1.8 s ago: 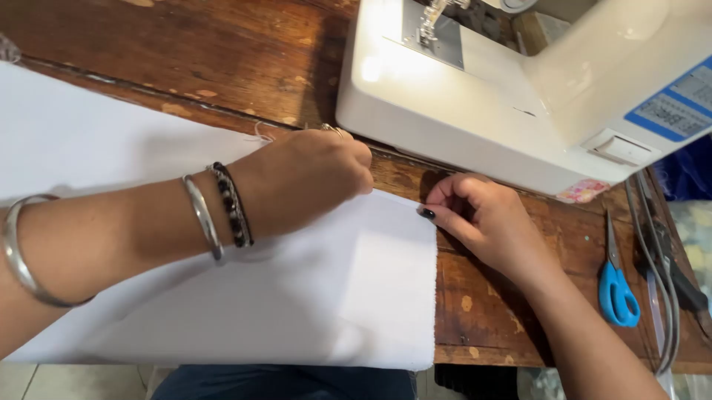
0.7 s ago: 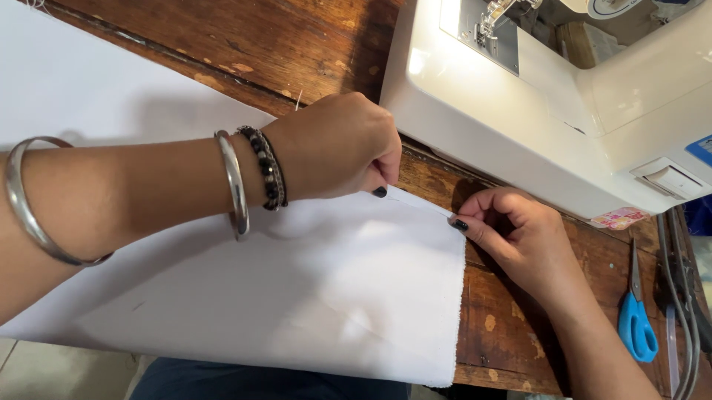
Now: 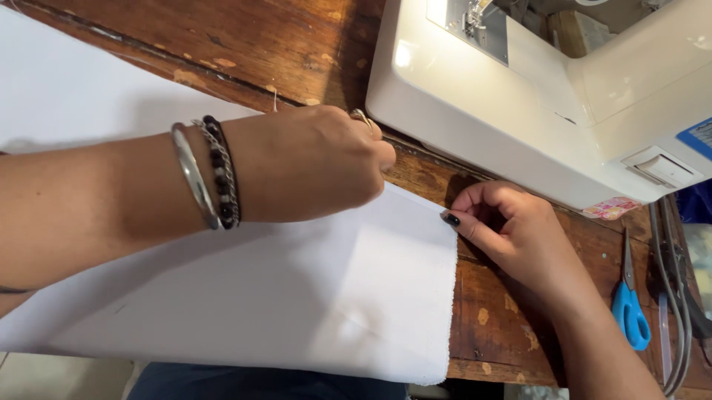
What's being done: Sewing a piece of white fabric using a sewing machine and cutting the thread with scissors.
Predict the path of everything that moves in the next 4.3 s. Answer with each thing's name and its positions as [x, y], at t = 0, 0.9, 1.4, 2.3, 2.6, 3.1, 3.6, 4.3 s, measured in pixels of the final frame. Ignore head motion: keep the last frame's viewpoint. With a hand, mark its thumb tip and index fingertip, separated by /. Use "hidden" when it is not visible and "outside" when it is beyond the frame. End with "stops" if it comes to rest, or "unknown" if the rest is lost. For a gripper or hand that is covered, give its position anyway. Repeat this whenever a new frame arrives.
white fabric piece: [245, 272] [250, 276] [403, 360] [455, 265] [458, 263] [448, 253] [450, 245] [455, 247]
left hand: [326, 158]/[321, 186] [399, 184]/[385, 188] [606, 290]/[608, 278] [446, 115]/[446, 101] [468, 100]/[425, 96] [463, 80]/[464, 82] [451, 79]/[452, 60] [453, 82]/[455, 58]
right hand: [453, 217]/[459, 216] [478, 219]/[472, 210] outside [489, 51]/[486, 41] [490, 49]/[486, 38] [480, 44]/[492, 35] [485, 42]/[501, 34] [512, 60]/[507, 65]

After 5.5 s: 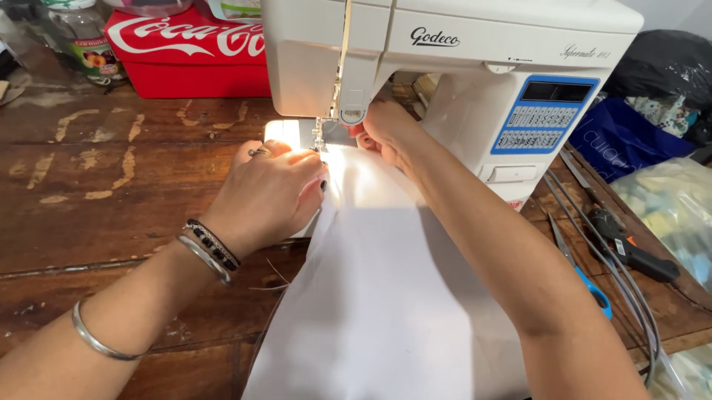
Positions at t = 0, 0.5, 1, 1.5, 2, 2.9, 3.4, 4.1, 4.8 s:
left hand: [319, 185]/[309, 180] [310, 191]/[300, 198] [306, 197]/[303, 201] [308, 194]/[304, 201] [306, 193]/[301, 203] [321, 190]/[307, 194] [319, 193]/[304, 196] stops
right hand: [362, 112]/[353, 114] [493, 65]/[482, 53] [562, 25]/outside [671, 64]/[659, 31] [472, 140]/[456, 143] [358, 128]/[370, 124] [324, 135]/[349, 127] [327, 119]/[345, 119] [339, 119]/[352, 126]

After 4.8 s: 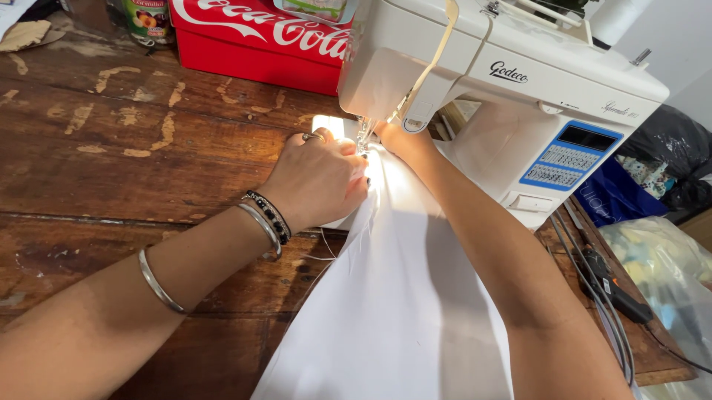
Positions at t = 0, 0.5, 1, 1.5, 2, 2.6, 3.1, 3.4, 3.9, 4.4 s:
white fabric piece: [403, 298] [403, 302] [393, 301] [431, 297] [411, 306] [398, 304] [401, 308] [402, 310] [403, 306] [404, 303]
left hand: [360, 182]/[348, 181] [361, 180]/[352, 173] [347, 226]/[311, 244] [381, 261]/[359, 274] [368, 229]/[332, 243] [357, 216]/[360, 252] [368, 217]/[361, 246] [362, 224]/[339, 252] [355, 232]/[336, 256] [356, 236]/[338, 250]
right hand: [377, 121]/[387, 130] [389, 120]/[395, 112] [449, 178]/[448, 175] [439, 158]/[426, 161] [362, 173]/[365, 176] [362, 172]/[369, 177] [365, 178]/[379, 181] [363, 180]/[368, 181] [363, 201]/[365, 190] [375, 212]/[371, 200]

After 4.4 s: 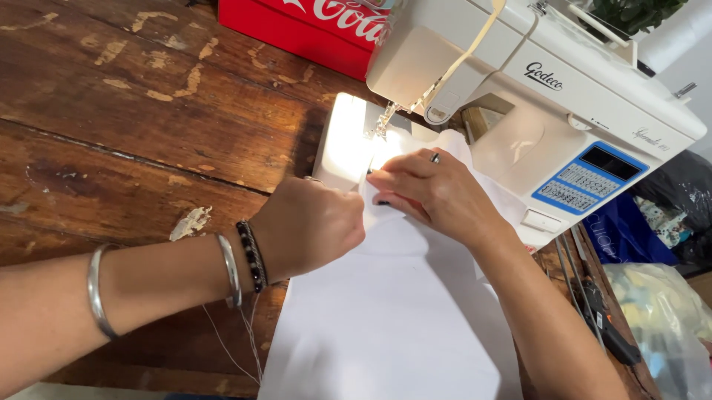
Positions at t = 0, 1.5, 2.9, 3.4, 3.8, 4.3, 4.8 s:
white fabric piece: [389, 289] [393, 289] [389, 279] [406, 273] [406, 276] [403, 281] [406, 273]
left hand: [354, 215]/[333, 225] [333, 217]/[337, 244] [366, 221]/[386, 175] [361, 226]/[382, 186] [360, 224]/[380, 187] [367, 225]/[380, 182] [366, 229]/[382, 177]
right hand: [378, 194]/[376, 182] [394, 201]/[394, 198] [403, 200]/[379, 186] outside/[686, 143] [694, 154]/[688, 131] [451, 167]/[442, 155] [410, 150]/[402, 140]

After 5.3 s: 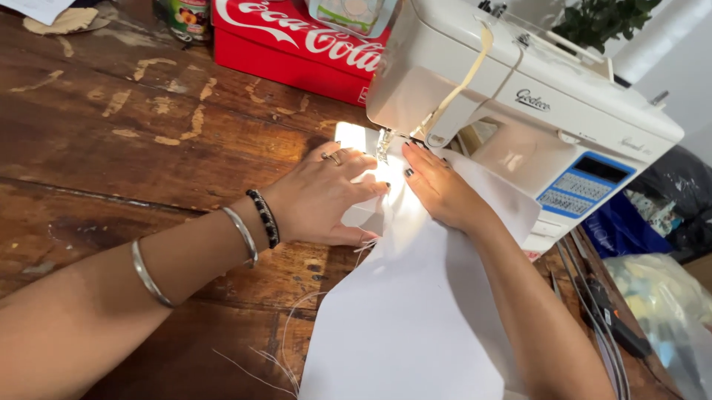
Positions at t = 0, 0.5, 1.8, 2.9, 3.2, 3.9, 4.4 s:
white fabric piece: [414, 287] [414, 288] [421, 285] [434, 284] [431, 286] [425, 286] [425, 288]
left hand: [375, 245]/[380, 190] [378, 243]/[383, 184] [383, 227]/[376, 175] [376, 263]/[405, 242] [377, 234]/[339, 255] [379, 241]/[348, 252] [378, 222]/[373, 232]
right hand: [410, 175]/[401, 153] [407, 167]/[401, 145] [411, 177]/[413, 157] [456, 200]/[433, 192] [438, 200]/[417, 189] [425, 213]/[409, 213] [431, 211]/[408, 207]

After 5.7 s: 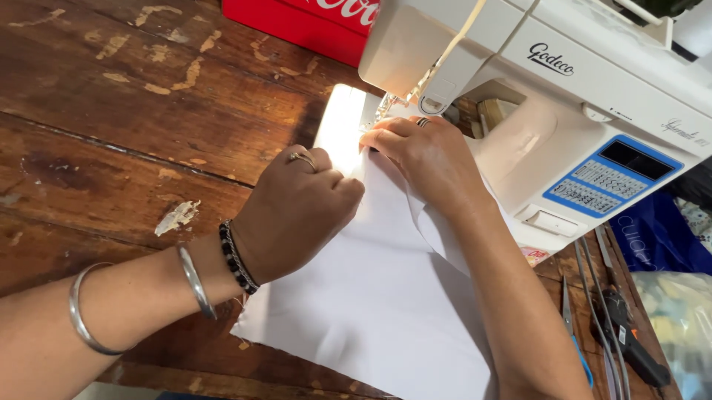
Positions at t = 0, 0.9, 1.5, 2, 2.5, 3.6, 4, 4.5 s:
left hand: [331, 184]/[326, 212] [351, 163]/[329, 182] [337, 163]/[326, 181] [337, 174]/[326, 186] [341, 180]/[341, 209] [331, 185]/[345, 191] [374, 195]/[354, 184] [338, 207]/[360, 169]
right hand: [379, 144]/[367, 147] [368, 145]/[382, 153] [370, 146]/[382, 152] [382, 151]/[382, 153] [393, 175]/[371, 178] [383, 163]/[364, 163] [399, 188]/[377, 185] [386, 187]/[374, 186]

